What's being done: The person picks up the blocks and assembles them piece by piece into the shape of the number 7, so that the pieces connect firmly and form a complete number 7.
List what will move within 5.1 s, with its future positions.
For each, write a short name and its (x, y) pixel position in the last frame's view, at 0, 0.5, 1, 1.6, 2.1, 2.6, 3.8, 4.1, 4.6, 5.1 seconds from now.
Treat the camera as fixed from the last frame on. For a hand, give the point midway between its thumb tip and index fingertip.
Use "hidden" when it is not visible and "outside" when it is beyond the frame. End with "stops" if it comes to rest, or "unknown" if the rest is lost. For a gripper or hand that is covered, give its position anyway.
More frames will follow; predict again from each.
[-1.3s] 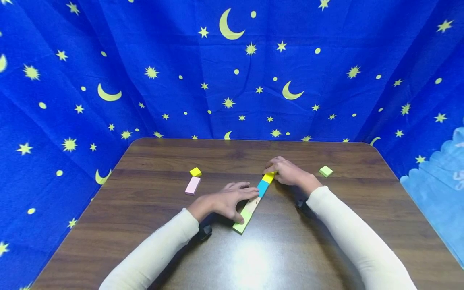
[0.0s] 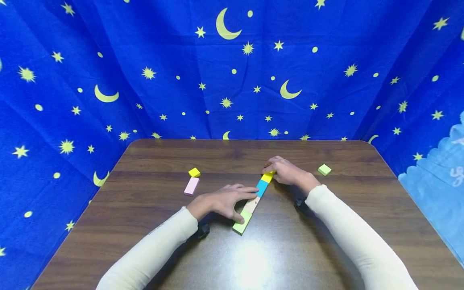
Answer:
small light green block: (324, 170) (324, 170) (324, 170) (324, 170) (324, 170) (324, 171) (321, 167) (310, 164) (291, 159) (290, 158)
right hand: (267, 173) (267, 172) (285, 163) (314, 163) (321, 167) (322, 170) (316, 167) (306, 162) (287, 158) (287, 156)

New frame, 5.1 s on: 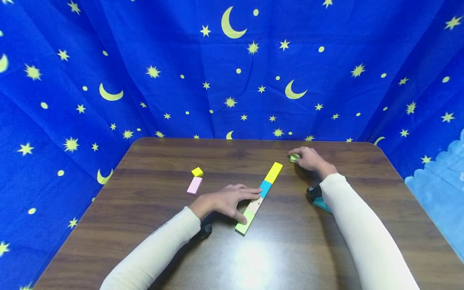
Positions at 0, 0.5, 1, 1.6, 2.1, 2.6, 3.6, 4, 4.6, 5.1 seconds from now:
small light green block: (294, 159) (288, 158) (282, 159) stops
right hand: (291, 157) (288, 158) (282, 159) (280, 158) (279, 159) (285, 157) (319, 189) (321, 195) (316, 201) (316, 201)

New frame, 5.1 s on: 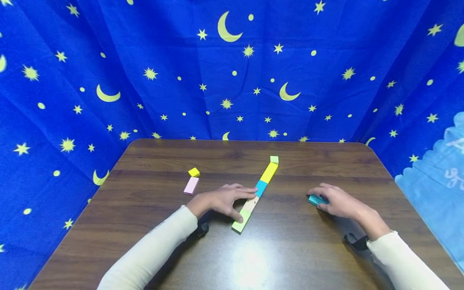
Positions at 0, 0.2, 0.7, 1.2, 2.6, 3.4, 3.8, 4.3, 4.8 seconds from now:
teal rectangular block: (318, 201) (317, 194) (309, 183) (291, 167) (254, 157) (258, 158) (259, 159) stops
right hand: (310, 199) (311, 192) (304, 180) (287, 165) (251, 155) (256, 157) (257, 157) (266, 153) (269, 162)

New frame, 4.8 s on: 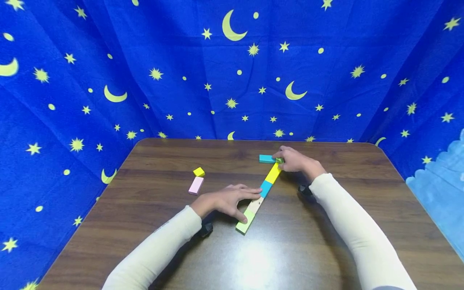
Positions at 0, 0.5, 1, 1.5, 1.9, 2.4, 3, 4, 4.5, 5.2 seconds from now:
pink rectangular block: (196, 185) (196, 185) (196, 185) (196, 185) (196, 186) (196, 185) (196, 187) (205, 186) (212, 185) (234, 166)

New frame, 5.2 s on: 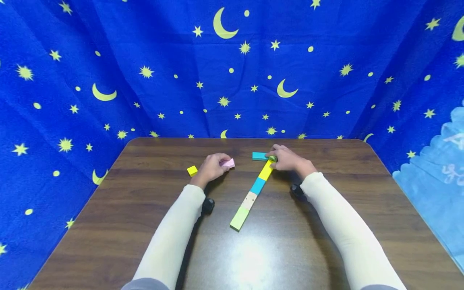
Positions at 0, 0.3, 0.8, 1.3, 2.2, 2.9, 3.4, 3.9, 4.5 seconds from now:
pink rectangular block: (228, 164) (231, 160) (237, 159) (245, 157) stops
left hand: (228, 163) (230, 160) (235, 159) (242, 158) (243, 157) (242, 155) (215, 153) (193, 167) (192, 169)

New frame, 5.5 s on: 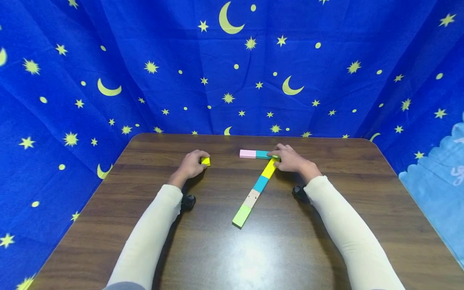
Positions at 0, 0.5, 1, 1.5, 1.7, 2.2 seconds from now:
small yellow block: (206, 161) (217, 154) (224, 154) (228, 154) (228, 154) (233, 154)
left hand: (205, 161) (216, 155) (223, 154) (227, 154) (228, 154) (233, 153)

